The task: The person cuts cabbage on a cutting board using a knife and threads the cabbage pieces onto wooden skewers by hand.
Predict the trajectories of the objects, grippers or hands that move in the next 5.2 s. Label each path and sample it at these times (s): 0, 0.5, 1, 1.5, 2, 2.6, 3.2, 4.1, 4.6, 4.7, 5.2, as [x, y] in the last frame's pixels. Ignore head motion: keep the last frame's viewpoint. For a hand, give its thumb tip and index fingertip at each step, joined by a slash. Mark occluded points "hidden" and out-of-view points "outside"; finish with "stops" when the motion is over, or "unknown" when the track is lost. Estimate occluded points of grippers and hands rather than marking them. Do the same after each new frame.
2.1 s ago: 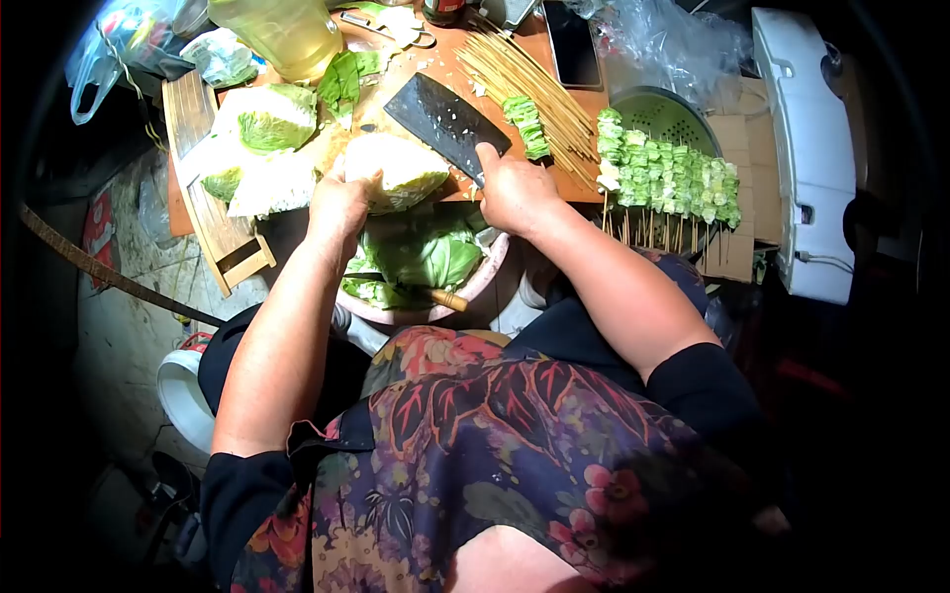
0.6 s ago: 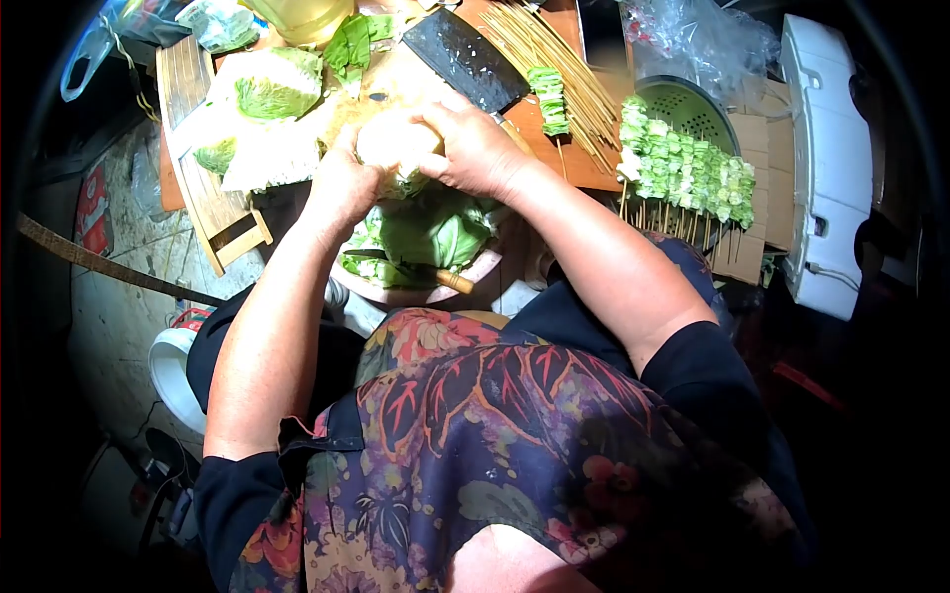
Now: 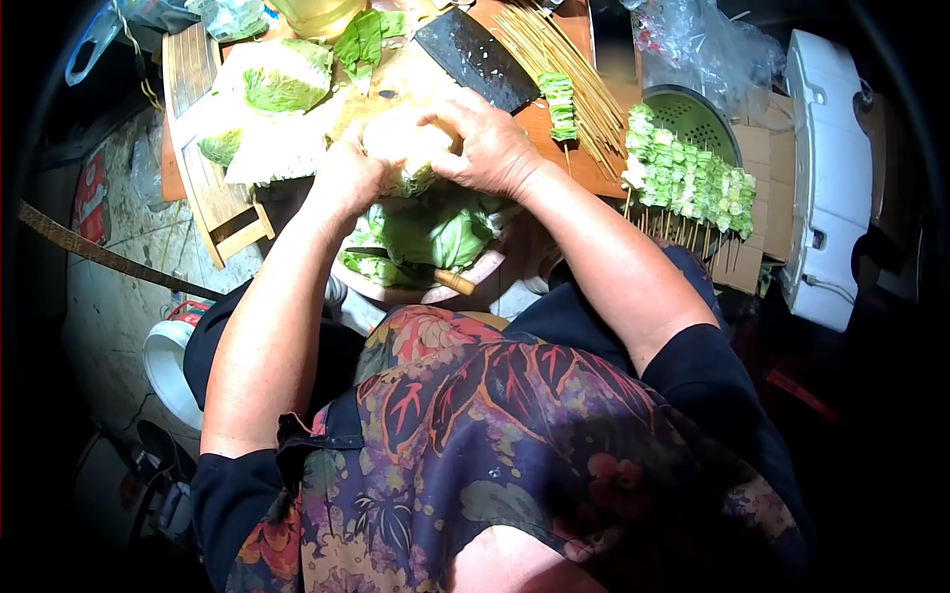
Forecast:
cleaver with wooden handle: [478, 64] [478, 64] [478, 64] [478, 64] [478, 64] [485, 73] [491, 137] [493, 124] [499, 173] [502, 176] [499, 165]
large pale cabbage wedge: [404, 145] [408, 148] [412, 147] [406, 136] [389, 88] stops
left hand: [396, 157]/[381, 127] [397, 158]/[382, 128] [400, 153]/[384, 127] [400, 144]/[387, 124] [365, 111]/[336, 75] [445, 160]/[440, 127] [459, 150]/[449, 151] [453, 153]/[443, 147] [459, 136]/[446, 134] [449, 131]/[440, 127] [440, 127]/[432, 125]
right hand: [430, 156]/[423, 117] [438, 152]/[438, 116] [458, 124]/[451, 107] [444, 140]/[450, 114] [447, 158]/[447, 127] [516, 160]/[524, 128] [496, 227]/[508, 209] [487, 211]/[487, 202] [518, 262]/[526, 244] [523, 264]/[530, 246] [520, 245]/[525, 232]

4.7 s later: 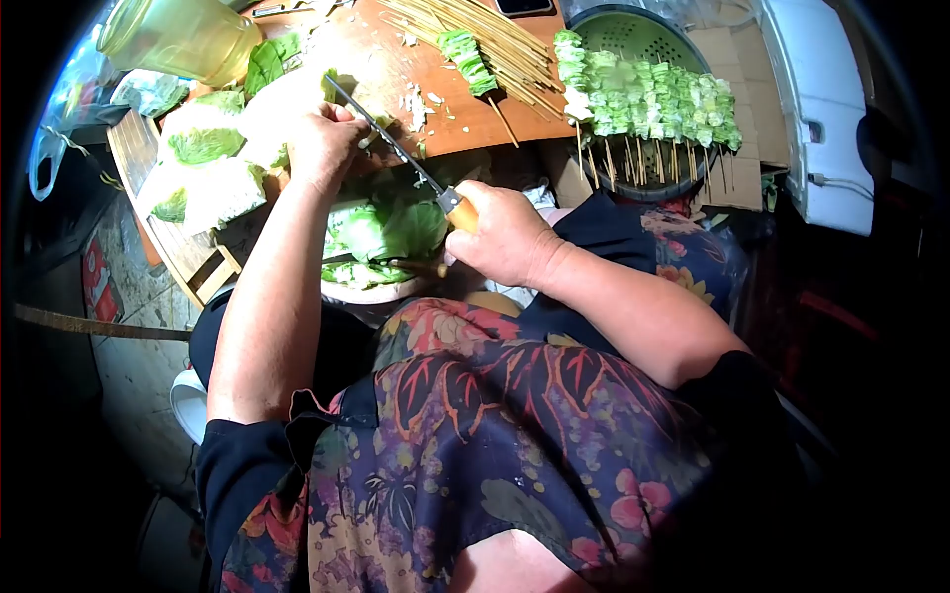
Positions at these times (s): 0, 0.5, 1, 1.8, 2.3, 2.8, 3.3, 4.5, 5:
cleaver with wooden handle: [399, 150] [397, 141] [395, 137] [425, 78] [421, 84] [407, 99] [423, 95] stops
small pale cabbage chunk: [373, 132] [373, 124] [371, 121] [394, 106] [391, 113] [352, 122] [326, 105] [206, 133] [213, 126]
skewer loaded with cabbage pieces: [469, 64] [469, 64] [469, 64] [469, 64] [469, 64] [469, 64] [469, 62] [284, 188] [299, 181]
left hand: [361, 124]/[351, 124] [355, 123]/[345, 124] [353, 118]/[356, 109] [389, 103]/[387, 93] [398, 122]/[384, 111] [340, 102]/[343, 105] [302, 100]/[320, 108] [207, 137]/[206, 125] [224, 129]/[206, 115]
right hand: [454, 234]/[463, 213] [452, 215]/[460, 200] [448, 218]/[457, 199] [461, 176]/[477, 163] [460, 177]/[474, 160] [454, 177]/[466, 151] [485, 107]/[503, 106] [357, 243]/[370, 238] [355, 245]/[366, 243]

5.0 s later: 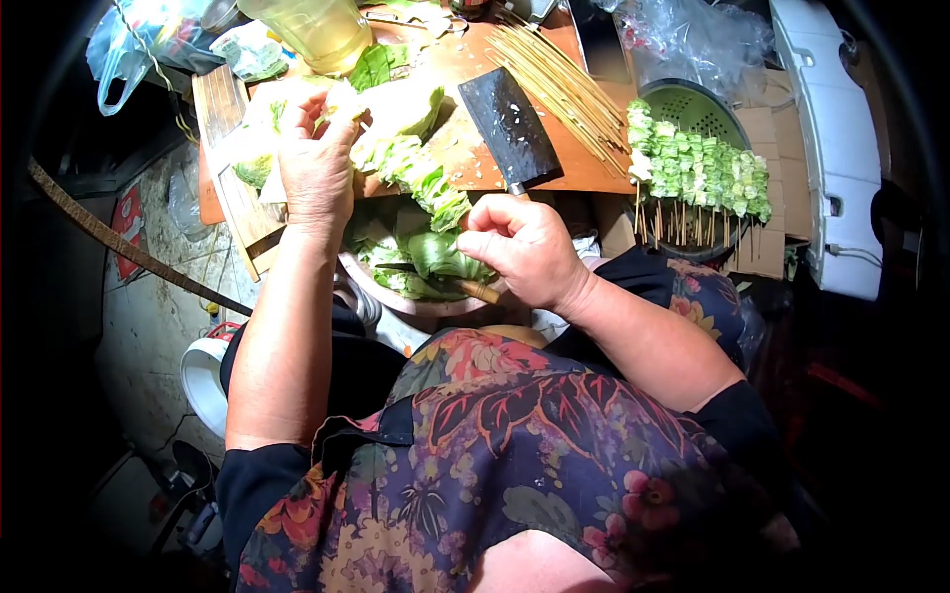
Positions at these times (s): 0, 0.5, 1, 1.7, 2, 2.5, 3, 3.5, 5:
small pale cabbage chunk: [340, 102] [382, 106] [373, 145] hidden hidden hidden hidden hidden hidden
skewer loaded with cabbage pieces: [416, 176] [439, 170] [431, 165] [506, 127] [674, 74] [667, 156] [644, 146] stops
left hand: [353, 108]/[332, 90] [352, 115]/[364, 89] [354, 118]/[366, 92] [375, 121]/[376, 96] [404, 135]/[407, 110] [423, 163]/[432, 140] [415, 171]/[420, 148] [417, 171]/[423, 151] [333, 128]/[326, 111]
right hand: [463, 243]/[472, 244] [471, 237]/[479, 243] [468, 228]/[478, 232] [517, 193]/[522, 194] [672, 144]/[668, 148] [651, 197]/[653, 203] [627, 198]/[639, 196] [643, 209]/[643, 213] [635, 195]/[636, 185]

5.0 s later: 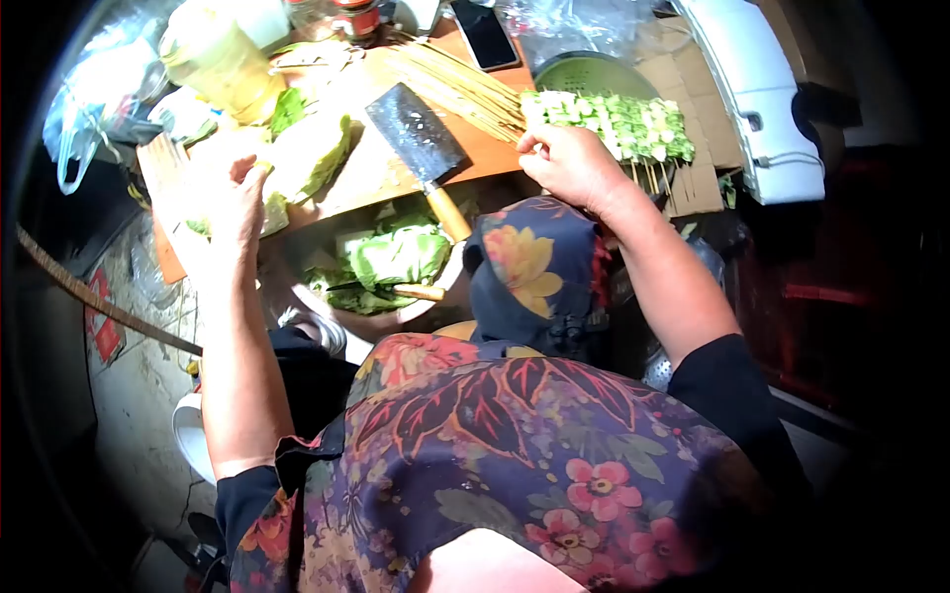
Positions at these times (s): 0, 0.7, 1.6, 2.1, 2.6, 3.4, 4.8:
cleaver with wooden handle: [417, 138] [417, 138] [417, 138] [417, 138] [417, 138] [412, 134] [357, 158]
large pale cabbage wedge: [312, 154] [312, 154] [312, 154] [312, 154] [312, 154] [313, 151] [330, 175]
left hand: [259, 169]/[252, 156] [293, 134]/[278, 110] [360, 452]/[361, 448] [321, 423]/[325, 422] [278, 422]/[285, 420] [299, 141]/[268, 121] [333, 142]/[322, 136]
right hand: [527, 159]/[528, 150] [437, 339]/[437, 323] [472, 360]/[471, 339] [416, 378]/[417, 364] [391, 342]/[379, 316] [440, 204]/[446, 160] [390, 199]/[399, 197]

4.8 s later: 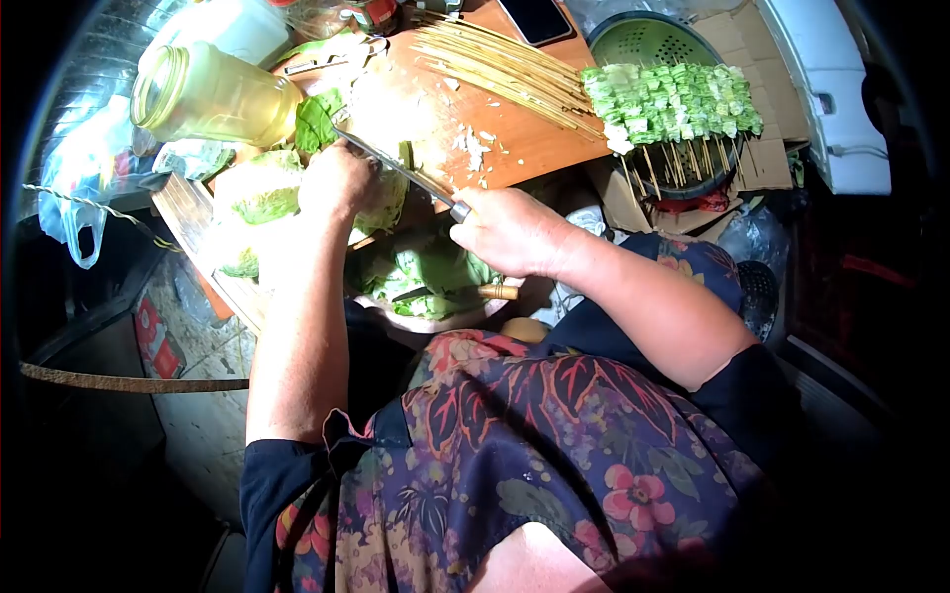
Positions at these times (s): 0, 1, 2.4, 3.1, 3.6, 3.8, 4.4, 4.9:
cleaver with wooden handle: [408, 173] [406, 161] [405, 126] [428, 166] [431, 175] [426, 175] [411, 179] [446, 160]
large pale cabbage wedge: [377, 185] [377, 182] [378, 153] [327, 175] [325, 179] [324, 178] [316, 179] [332, 182]
left hand: [375, 155]/[360, 147] [361, 157]/[342, 152] [371, 136]/[356, 109] [388, 162]/[379, 163] [390, 165]/[383, 168] [392, 170]/[381, 168] [369, 172]/[360, 165] [403, 146]/[403, 147]
right hand: [461, 229]/[467, 217] [460, 226]/[460, 195] [444, 207]/[445, 182] [473, 239]/[483, 230] [471, 240]/[478, 238] [463, 237]/[472, 233] [452, 239]/[456, 214] [484, 224]/[491, 211]

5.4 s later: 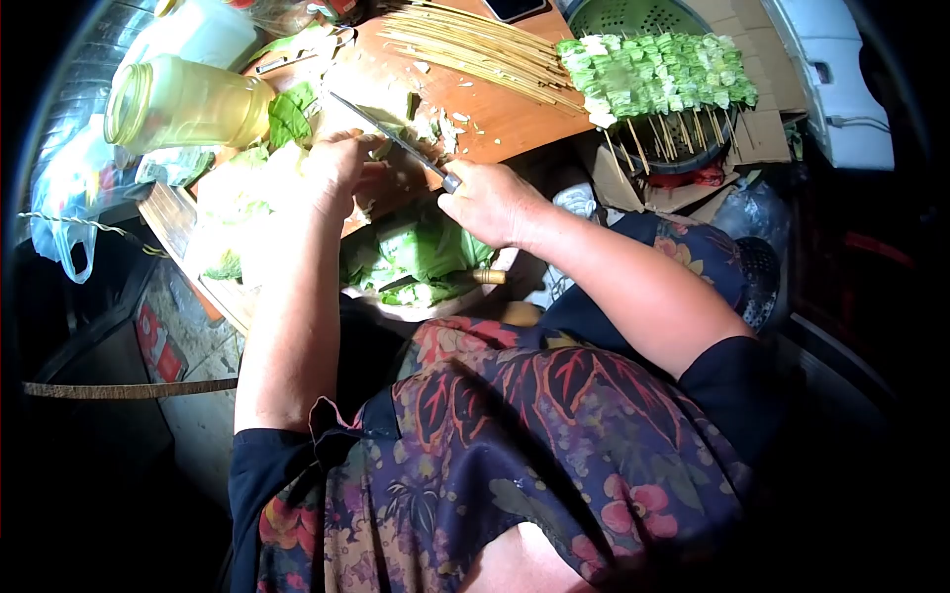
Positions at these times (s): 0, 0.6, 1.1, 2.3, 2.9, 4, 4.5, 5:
cleaver with wooden handle: [398, 139] [406, 130] [416, 179] stops
thin wooden skewer: hidden hidden hidden hidden [380, 153] [388, 165] [410, 121] [418, 49]
small stack of cut cabbage leaves: hidden [364, 139] [270, 114] [314, 127] [284, 123] [326, 107] [409, 108] [440, 71]
left hand: [368, 138]/[370, 138] [370, 135]/[358, 132] [244, 121]/[251, 108] [319, 130]/[320, 117] [285, 123]/[292, 110] [346, 136]/[312, 90] [376, 150]/[385, 84] [413, 132]/[416, 111]
right hand: [449, 201]/[456, 186] [452, 200]/[455, 171] [491, 231]/[482, 184] [505, 87]/[514, 80] [478, 197]/[472, 199] [436, 212]/[426, 223] [446, 133]/[437, 156] [479, 101]/[462, 120]

